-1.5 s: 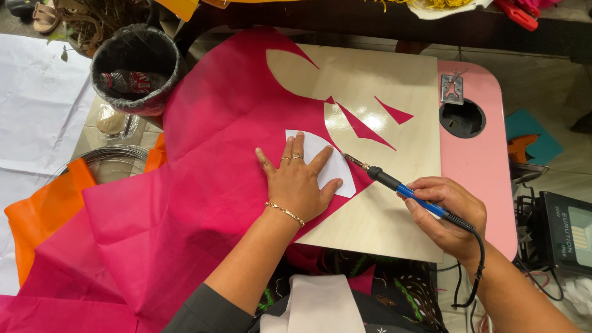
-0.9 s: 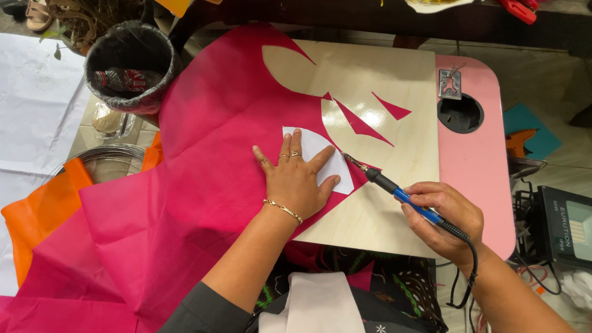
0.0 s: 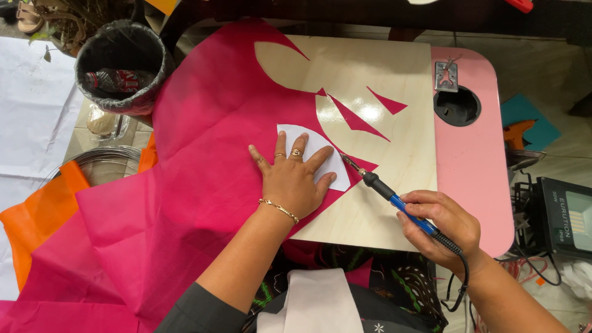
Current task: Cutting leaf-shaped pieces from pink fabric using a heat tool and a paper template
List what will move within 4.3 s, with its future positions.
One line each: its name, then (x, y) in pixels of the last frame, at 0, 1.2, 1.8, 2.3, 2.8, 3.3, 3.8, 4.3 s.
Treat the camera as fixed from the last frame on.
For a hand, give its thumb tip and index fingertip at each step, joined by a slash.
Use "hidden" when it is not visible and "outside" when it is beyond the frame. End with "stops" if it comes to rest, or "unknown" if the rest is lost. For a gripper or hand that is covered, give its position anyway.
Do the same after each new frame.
blue and black soldering iron: (393, 198) (389, 212) (390, 221) (389, 226) (387, 230) (386, 234) (386, 238) (386, 242)
left hand: (331, 175)/(330, 150) (338, 178)/(331, 148) stops
right hand: (398, 212)/(402, 208) (394, 233)/(402, 227) (393, 241)/(401, 236) (392, 247)/(401, 240) (390, 251)/(399, 246) (391, 257)/(399, 252) (389, 261)/(399, 257) (390, 266)/(400, 261)

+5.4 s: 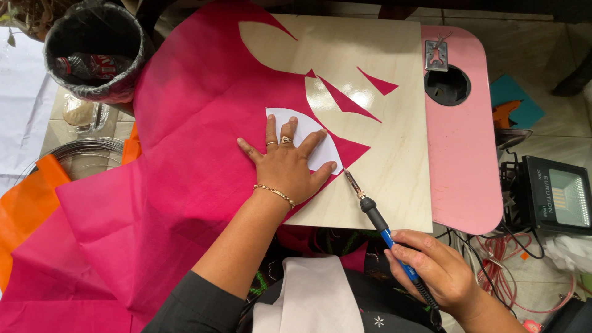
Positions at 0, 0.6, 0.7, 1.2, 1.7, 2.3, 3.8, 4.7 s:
blue and black soldering iron: (383, 230) (384, 234) (384, 234) (385, 242) (472, 161) (404, 119) (395, 121) (396, 120)
right hand: (387, 254)/(396, 249) (389, 258)/(396, 254) (388, 260)/(396, 254) (390, 269)/(398, 261) (502, 158)/(494, 160) (414, 97)/(422, 103) (405, 98)/(412, 100) (405, 99)/(411, 101)

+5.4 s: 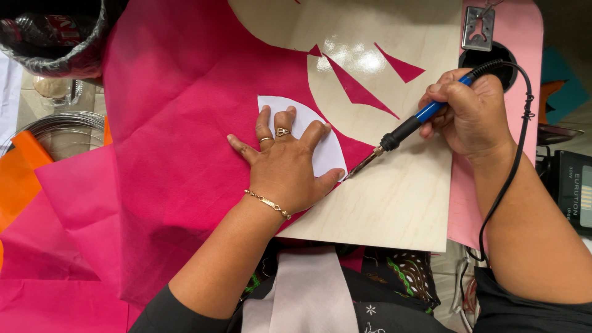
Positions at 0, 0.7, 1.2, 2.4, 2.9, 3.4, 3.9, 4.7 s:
blue and black soldering iron: (418, 118) (420, 118) (421, 117) (435, 111) outside (518, 62) (484, 68) (480, 78)
right hand: (435, 92)/(443, 97) (436, 91)/(446, 96) (439, 90)/(446, 95) (454, 86)/(460, 91) outside (522, 91)/(502, 90) (506, 96)/(476, 87) (359, 151)/(376, 139)

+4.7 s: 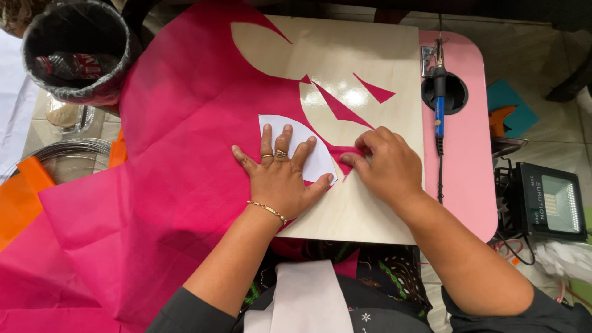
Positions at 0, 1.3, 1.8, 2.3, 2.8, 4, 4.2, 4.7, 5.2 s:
blue and black soldering iron: (439, 98) (439, 98) (439, 98) (439, 98) (440, 95) (370, 111) (350, 108) (343, 107) (340, 108)
left hand: (328, 178)/(313, 142) (324, 176)/(311, 141) (325, 176)/(290, 130) (326, 177)/(292, 130) (319, 170)/(294, 130) (321, 175)/(286, 132) stops
right hand: (346, 157)/(359, 147) (315, 129)/(320, 128) (302, 118)/(306, 108) (309, 107)/(310, 103) (457, 99)/(428, 100) (364, 120)/(365, 110) (346, 112)/(347, 106) (338, 112)/(340, 104) (335, 114)/(337, 107)

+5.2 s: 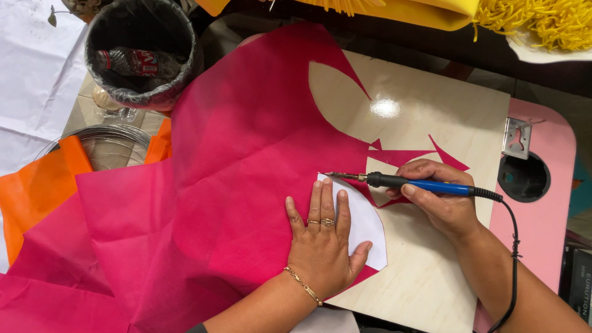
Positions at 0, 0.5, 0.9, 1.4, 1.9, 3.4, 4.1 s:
blue and black soldering iron: (410, 183) (427, 194) (430, 202) (431, 217) (434, 225) (453, 252) (543, 256)
right hand: (404, 190)/(407, 183) (421, 201)/(423, 197) (424, 210)/(428, 205) (426, 224)/(434, 217) (429, 234)/(432, 225) (446, 260)/(448, 249) (527, 247)/(536, 250)

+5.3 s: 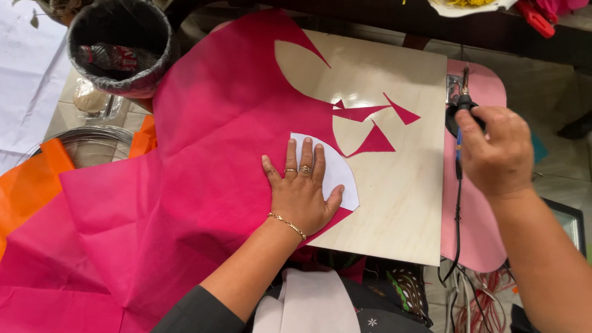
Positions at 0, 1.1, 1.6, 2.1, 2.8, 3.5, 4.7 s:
blue and black soldering iron: (462, 125) (460, 125) (460, 125) (465, 127) (476, 131) (377, 272) (308, 240)
pink fabric sheet: (211, 164) (211, 164) (211, 166) (213, 183) stops
left hand: (341, 188)/(319, 145) (338, 191)/(318, 149) (340, 191)/(319, 150) (332, 190)/(320, 145) (311, 174)/(313, 155) (296, 155)/(313, 147) (293, 144)/(312, 151)
right hand: (470, 120)/(462, 113) (305, 84)/(310, 90) (276, 81)/(277, 72) (501, 140)/(468, 126) (486, 134)/(469, 126) (369, 267)/(382, 267) (309, 231)/(316, 233)

